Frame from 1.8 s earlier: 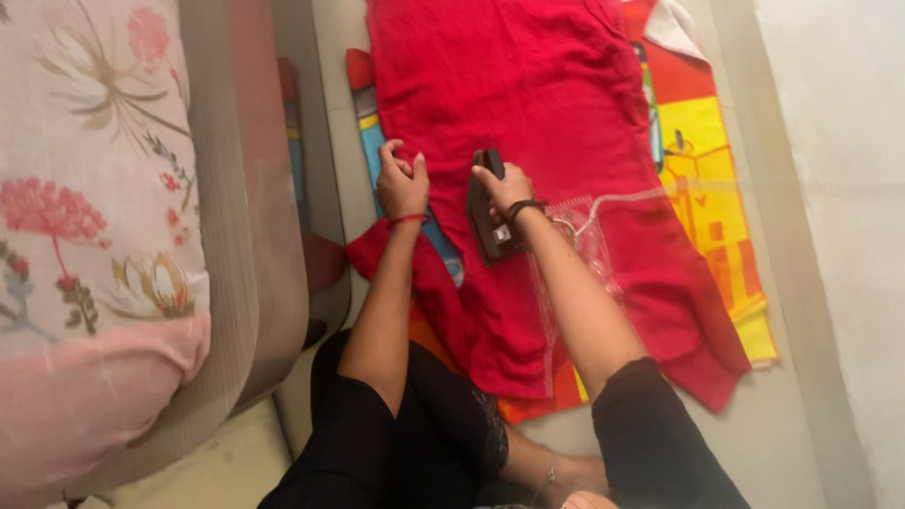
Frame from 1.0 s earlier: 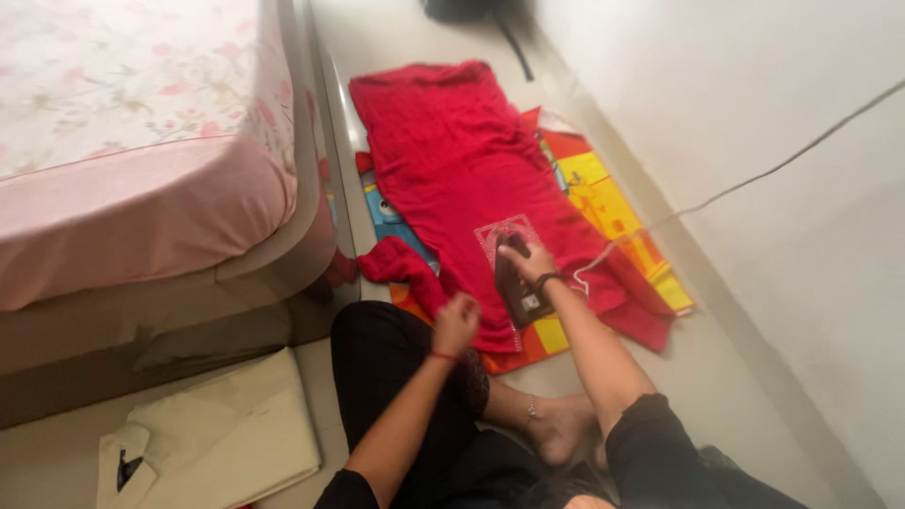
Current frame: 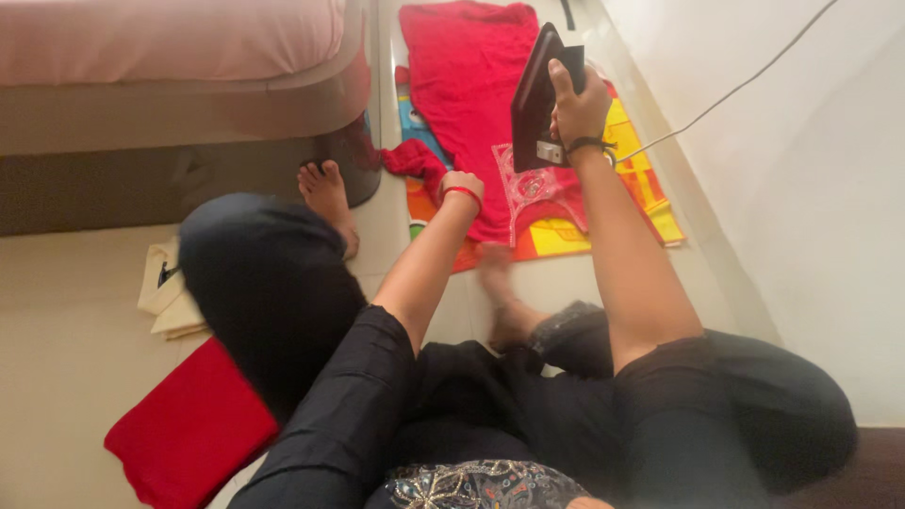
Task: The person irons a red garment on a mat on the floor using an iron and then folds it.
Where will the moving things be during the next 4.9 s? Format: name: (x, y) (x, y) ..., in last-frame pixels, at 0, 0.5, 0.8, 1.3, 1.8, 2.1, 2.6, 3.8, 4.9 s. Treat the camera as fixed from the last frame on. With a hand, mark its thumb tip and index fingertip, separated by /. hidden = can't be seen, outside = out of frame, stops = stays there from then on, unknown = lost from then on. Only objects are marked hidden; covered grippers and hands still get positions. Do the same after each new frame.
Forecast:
dark corded iron: (543, 102) (513, 152) (499, 176) (490, 194) (479, 216) (478, 229) (465, 165) (479, 232) (483, 221)
red embroidered tunic: (488, 113) (488, 113) (488, 113) (510, 66) (507, 65) (510, 77) (517, 78) (513, 92) (514, 89)
left hand: (505, 180)/(503, 157) (453, 270)/(462, 248) (451, 278)/(452, 269) (440, 260)/(440, 258) (448, 197)/(442, 203) (455, 210)/(443, 200) (417, 225)/(399, 227) (434, 206)/(432, 208) (435, 209)/(434, 194)
right hand: (555, 62)/(561, 83) (517, 113)/(522, 126) (498, 144)/(502, 154) (482, 165)/(487, 179) (472, 185)/(479, 197) (472, 201)/(481, 214) (461, 131)/(467, 145) (479, 200)/(483, 213) (478, 191)/(483, 201)

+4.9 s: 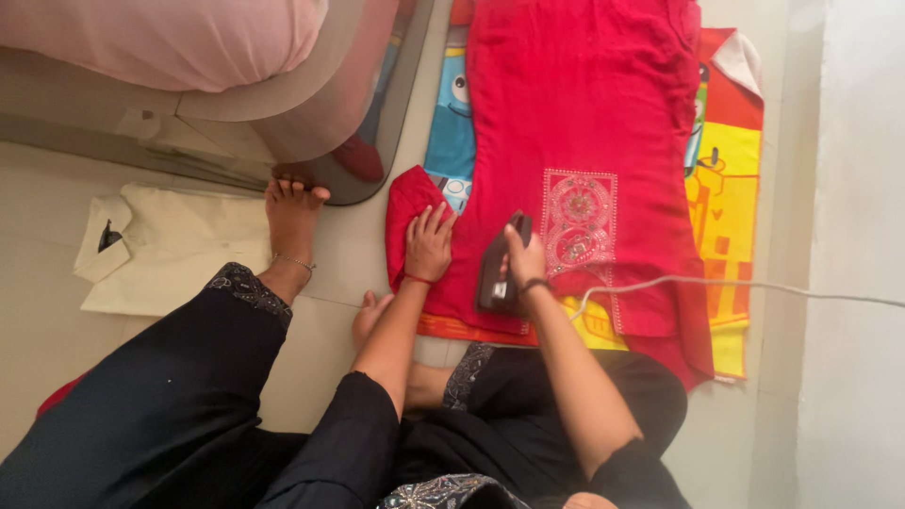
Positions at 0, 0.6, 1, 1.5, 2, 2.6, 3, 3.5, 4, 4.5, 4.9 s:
dark corded iron: (503, 266) (502, 289) (522, 203) (495, 228) (503, 150) (501, 134) (495, 194) (500, 198) (564, 125) (680, 153) (630, 140)
right hand: (509, 228)/(511, 239) (511, 254)/(513, 266) (532, 161)/(533, 173) (495, 190)/(499, 201) (506, 103)/(507, 121) (505, 89)/(506, 105) (493, 152)/(496, 165) (497, 157)/(501, 171) (566, 81)/(584, 89) (704, 106)/(709, 122) (643, 86)/(643, 108)

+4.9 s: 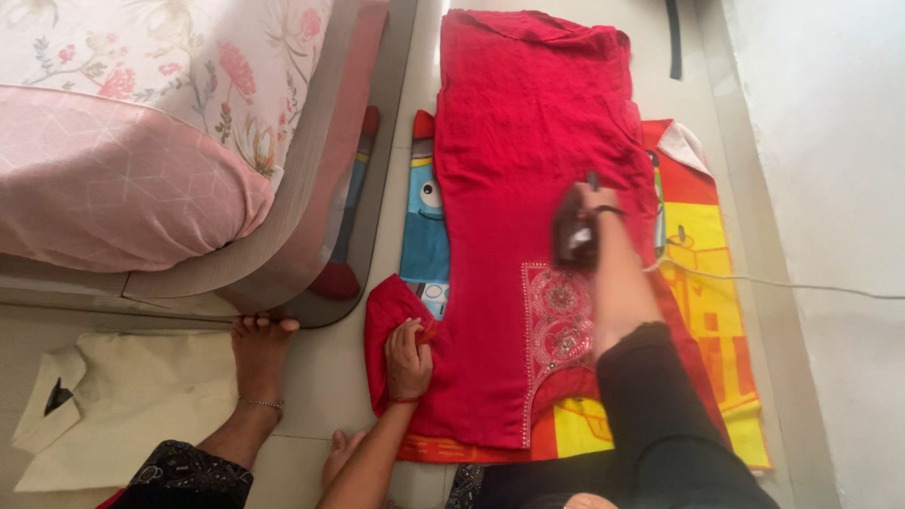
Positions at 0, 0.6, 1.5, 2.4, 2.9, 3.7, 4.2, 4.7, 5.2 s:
dark corded iron: (575, 226) (479, 231) (576, 323) (552, 338) (632, 307) (598, 304) (518, 366) (511, 314) (527, 371)
red embroidered tunic: (546, 226) (546, 226) (546, 226) (545, 242) (564, 234) (555, 237) (559, 245) stops
left hand: (418, 342)/(418, 324) (422, 340)/(419, 320) (418, 330)/(402, 319) (441, 344)/(424, 325) (547, 314)/(522, 286) (544, 418)/(563, 385) (454, 357)/(446, 325) (444, 354)/(425, 321) (393, 350)/(370, 323)
right hand: (576, 180)/(580, 197) (463, 197)/(478, 202) (578, 285)/(588, 293) (553, 306)/(561, 314) (658, 276)/(649, 284) (620, 278)/(619, 285) (496, 337)/(511, 329) (499, 276)/(512, 278) (506, 337)/(517, 341)

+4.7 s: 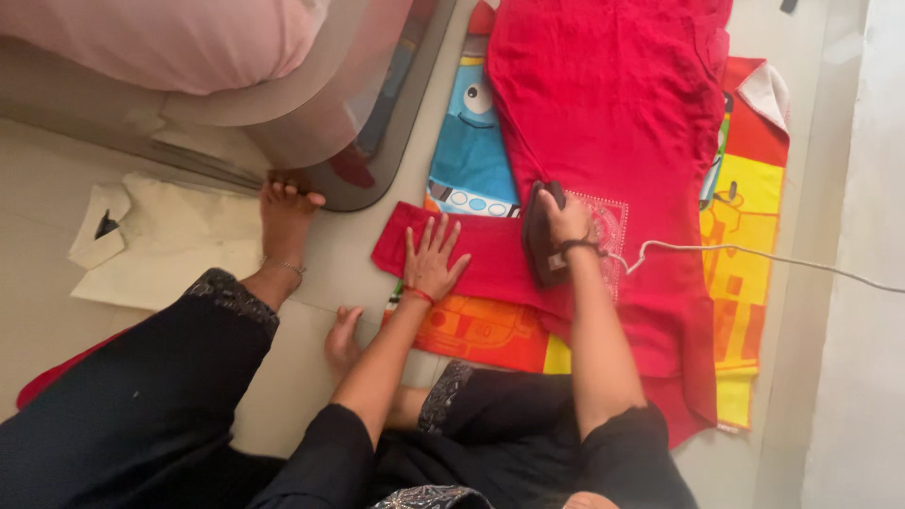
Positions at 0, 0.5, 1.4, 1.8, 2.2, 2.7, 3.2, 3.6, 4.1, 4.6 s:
dark corded iron: (546, 235) (546, 292) (500, 279) (474, 233) (460, 263) (453, 244) (537, 272) (592, 246) (524, 251) (487, 283)
red embroidered tunic: (611, 158) (611, 158) (617, 159) (615, 157) (615, 157) (615, 157) (615, 157) (627, 173) (625, 172) (622, 154)
left hand: (468, 258)/(457, 222) (419, 242)/(403, 212) (396, 231)/(386, 239) (397, 227)/(378, 221) (393, 224)/(377, 218) (402, 228)/(382, 217) (474, 305)/(472, 296) (544, 320)/(548, 273) (545, 363)/(561, 349) (411, 247)/(418, 229)
right hand: (543, 191)/(558, 199) (534, 253)/(544, 262) (481, 244)/(494, 261) (461, 190)/(472, 209) (443, 224)/(456, 239) (426, 219)/(443, 225) (522, 240)/(535, 238) (599, 220)/(606, 235) (500, 252)/(524, 239) (457, 297)/(475, 281)

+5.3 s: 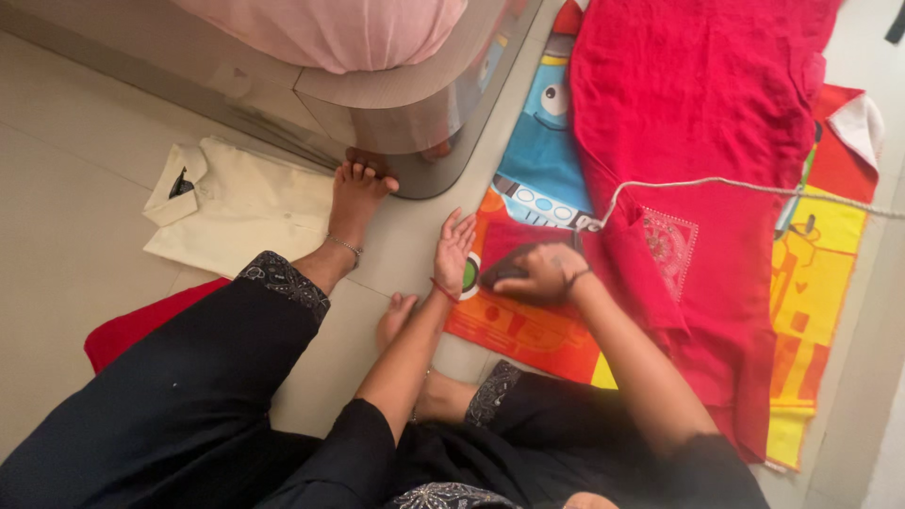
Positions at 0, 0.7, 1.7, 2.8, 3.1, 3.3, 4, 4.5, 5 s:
dark corded iron: (526, 271) (531, 226) (536, 268) (550, 287) (562, 260) (598, 255) outside (823, 272) (674, 259)
red embroidered tunic: (687, 178) (687, 178) (687, 178) (687, 178) (687, 178) (690, 175) (677, 175) (677, 165) (695, 159)
left hand: (453, 235)/(459, 210) (440, 236)/(450, 209) (449, 235)/(460, 210) (453, 232)/(469, 215) (487, 250)/(476, 237) (498, 266)/(474, 252) (824, 126)/(815, 111) (605, 216)/(593, 202) (602, 318)/(615, 308)
right hand: (498, 290)/(523, 276) (495, 197)/(517, 203) (512, 226)/(535, 238) (529, 253)/(545, 265) (549, 223)/(563, 233) (607, 216)/(613, 233) outside (879, 258)/(835, 279) (697, 223)/(688, 243)

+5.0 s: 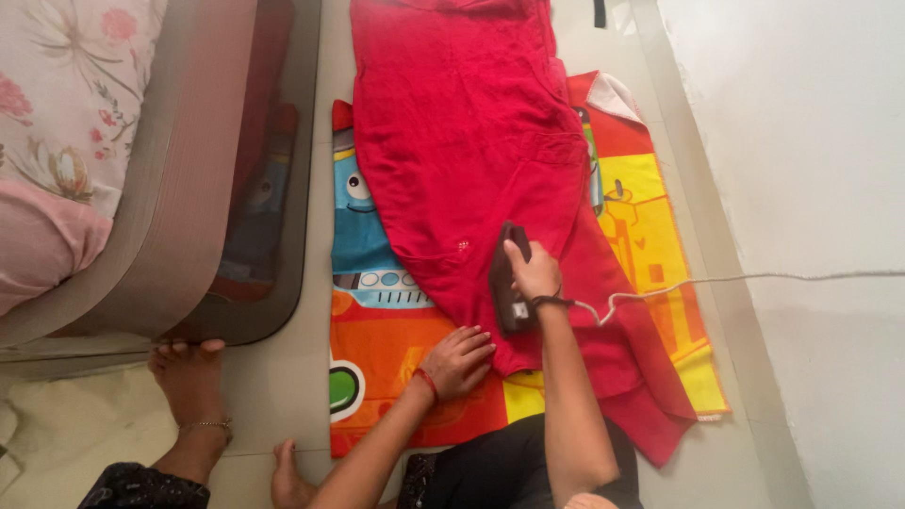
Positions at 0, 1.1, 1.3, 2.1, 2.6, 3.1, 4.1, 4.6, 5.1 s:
dark corded iron: (512, 279) (491, 279) (502, 323) (501, 288) (519, 284) (550, 199) (534, 196) (523, 199) (545, 165)
left hand: (485, 365)/(489, 350) (441, 310)/(444, 291) (441, 282)/(438, 258) (439, 288)/(434, 258) stops
right hand: (507, 242)/(516, 258) (483, 237)/(489, 252) (485, 287)/(494, 300) (482, 250)/(491, 265) (507, 245)/(519, 256) (542, 159)/(553, 176) (532, 144)/(533, 171) (523, 148)/(529, 173) (542, 114)/(549, 140)

